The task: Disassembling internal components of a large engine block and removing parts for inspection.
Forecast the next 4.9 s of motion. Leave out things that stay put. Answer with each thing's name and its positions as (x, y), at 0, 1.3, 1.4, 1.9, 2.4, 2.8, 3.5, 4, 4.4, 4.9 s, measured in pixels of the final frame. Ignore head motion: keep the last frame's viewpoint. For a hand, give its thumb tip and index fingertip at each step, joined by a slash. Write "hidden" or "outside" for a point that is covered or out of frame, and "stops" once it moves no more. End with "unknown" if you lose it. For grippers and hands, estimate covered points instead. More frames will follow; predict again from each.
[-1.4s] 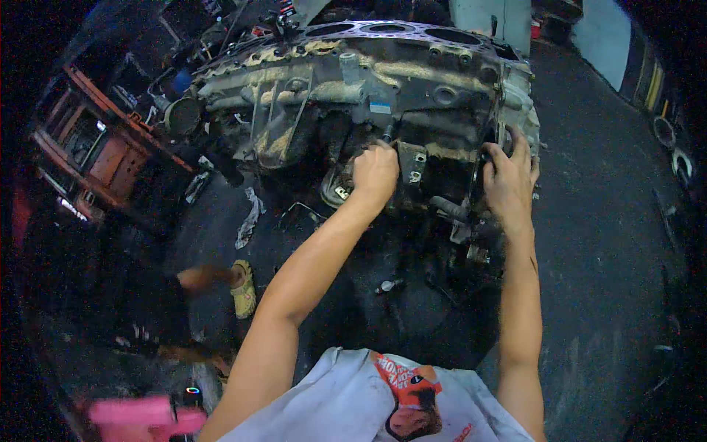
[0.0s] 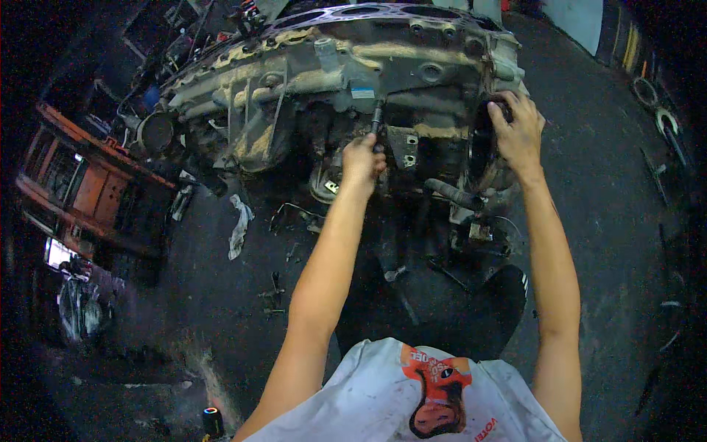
left hand: (372, 136)/(374, 139) (391, 132)/(388, 130) (389, 133)/(388, 131) (391, 131)/(392, 132) (386, 130)/(387, 128) (385, 131)/(388, 131) (380, 136)/(386, 142) (375, 137)/(381, 138) (375, 133)/(381, 134) (379, 130)/(384, 132)
right hand: (492, 108)/(501, 94) (515, 105)/(516, 91) (516, 107)/(516, 92) (520, 107)/(517, 92) (524, 113)/(516, 96) (528, 112)/(514, 96) (505, 104)/(508, 97) (505, 104)/(509, 96) (506, 103)/(508, 96) (510, 103)/(513, 95)

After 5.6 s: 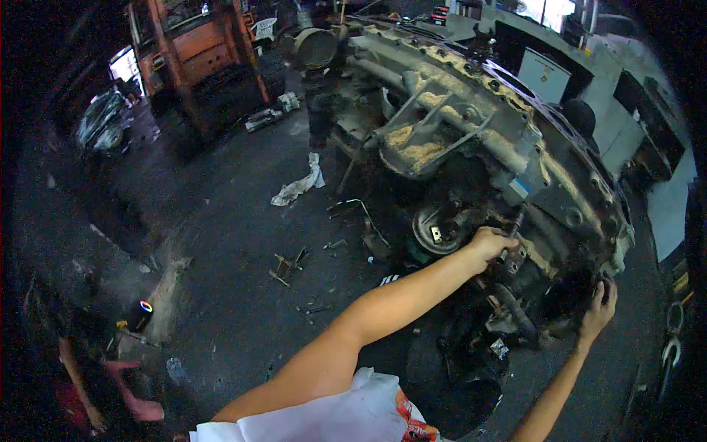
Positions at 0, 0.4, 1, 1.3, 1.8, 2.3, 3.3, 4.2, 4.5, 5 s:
long socket extension bar: (514, 229) (514, 229) (516, 236) (518, 231) (505, 228) (507, 276) (447, 315) (443, 277) (446, 263) (445, 275)
left hand: (515, 241)/(514, 241) (516, 239)/(513, 238) (515, 237)/(517, 240) (515, 242)/(513, 243) (503, 238)/(501, 240) (484, 294)/(489, 281) (439, 305)/(447, 301) (436, 281)/(451, 294) (435, 274)/(442, 287) (440, 304)/(438, 320)
right hand: (602, 284)/(606, 277) (600, 285)/(605, 278) (599, 285)/(605, 277) (601, 285)/(605, 281) (598, 282)/(604, 278) (598, 283)/(606, 279) (503, 212)/(512, 198) (508, 182)/(508, 173) (447, 328)/(459, 322) (444, 380)/(451, 375)

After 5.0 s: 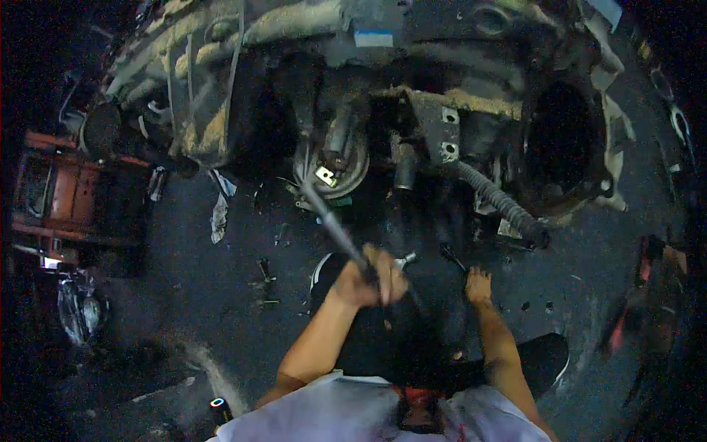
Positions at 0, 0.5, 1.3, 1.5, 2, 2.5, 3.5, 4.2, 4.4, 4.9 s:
long socket extension bar: (345, 240) hidden hidden hidden hidden hidden (230, 72) (224, 60) (228, 65) (233, 74)
dark ratchet wrench: (457, 261) (512, 359) (510, 350) (530, 361) hidden hidden (151, 137) (170, 103) (150, 109) (187, 138)
right hand: (470, 278)/(474, 268) (529, 376)/(530, 367) (517, 351)/(527, 345) (539, 372)/(547, 364) unknown

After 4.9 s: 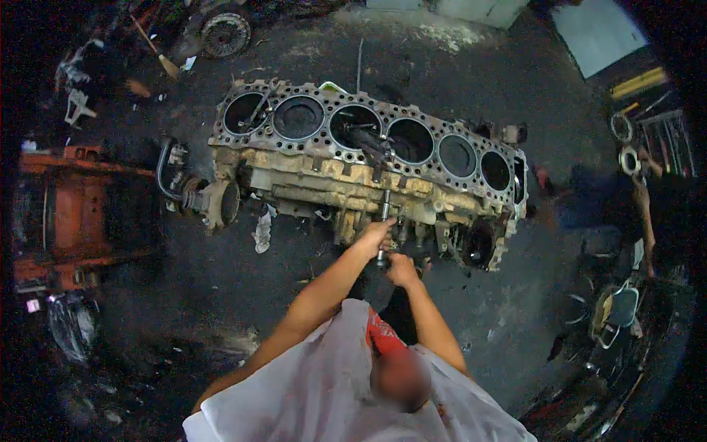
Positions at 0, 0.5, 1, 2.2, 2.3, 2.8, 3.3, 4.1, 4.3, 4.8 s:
long socket extension bar: (384, 221) (385, 212) (309, 216) (299, 204) stops
dark ratchet wrench: (390, 265) (390, 256) (320, 263) (317, 256) (313, 257) (317, 250) (323, 259) (326, 251) stops
left hand: (393, 219)/(385, 230) (394, 219)/(390, 225) (321, 209)/(317, 220) (305, 207)/(298, 216) (305, 207)/(298, 217) (307, 226)/(293, 226) stops
right hand: (385, 270)/(384, 259) (386, 268)/(390, 257) (311, 270)/(315, 261) (316, 261)/(319, 256) (314, 261)/(318, 258) (321, 260)/(323, 258) (331, 260)/(334, 257) (330, 261)/(341, 255) stops

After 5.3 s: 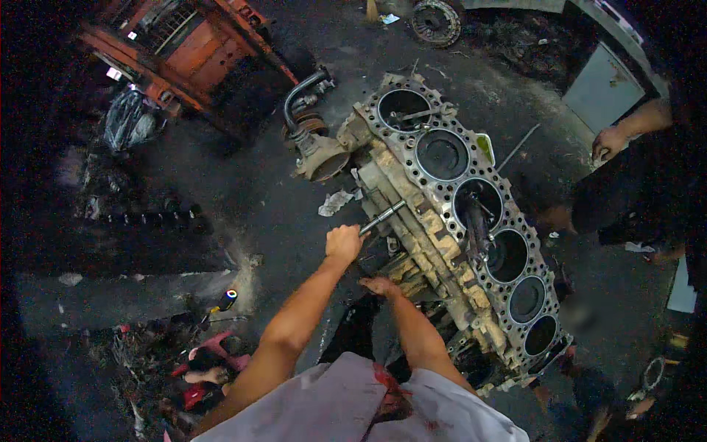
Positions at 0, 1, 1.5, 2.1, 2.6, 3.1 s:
dark ratchet wrench: (363, 271) (350, 261) (370, 276) (339, 241) (334, 243) (365, 275)
left hand: (367, 236)/(355, 235) (375, 239)/(364, 239) (377, 233)/(373, 236) (377, 233)/(378, 240) (379, 231)/(382, 234) (381, 228)/(376, 233)
right hand: (361, 290)/(360, 281) (338, 265)/(347, 248) (388, 292)/(387, 285) (331, 240)/(345, 233) (323, 244)/(343, 235) (381, 286)/(377, 276)

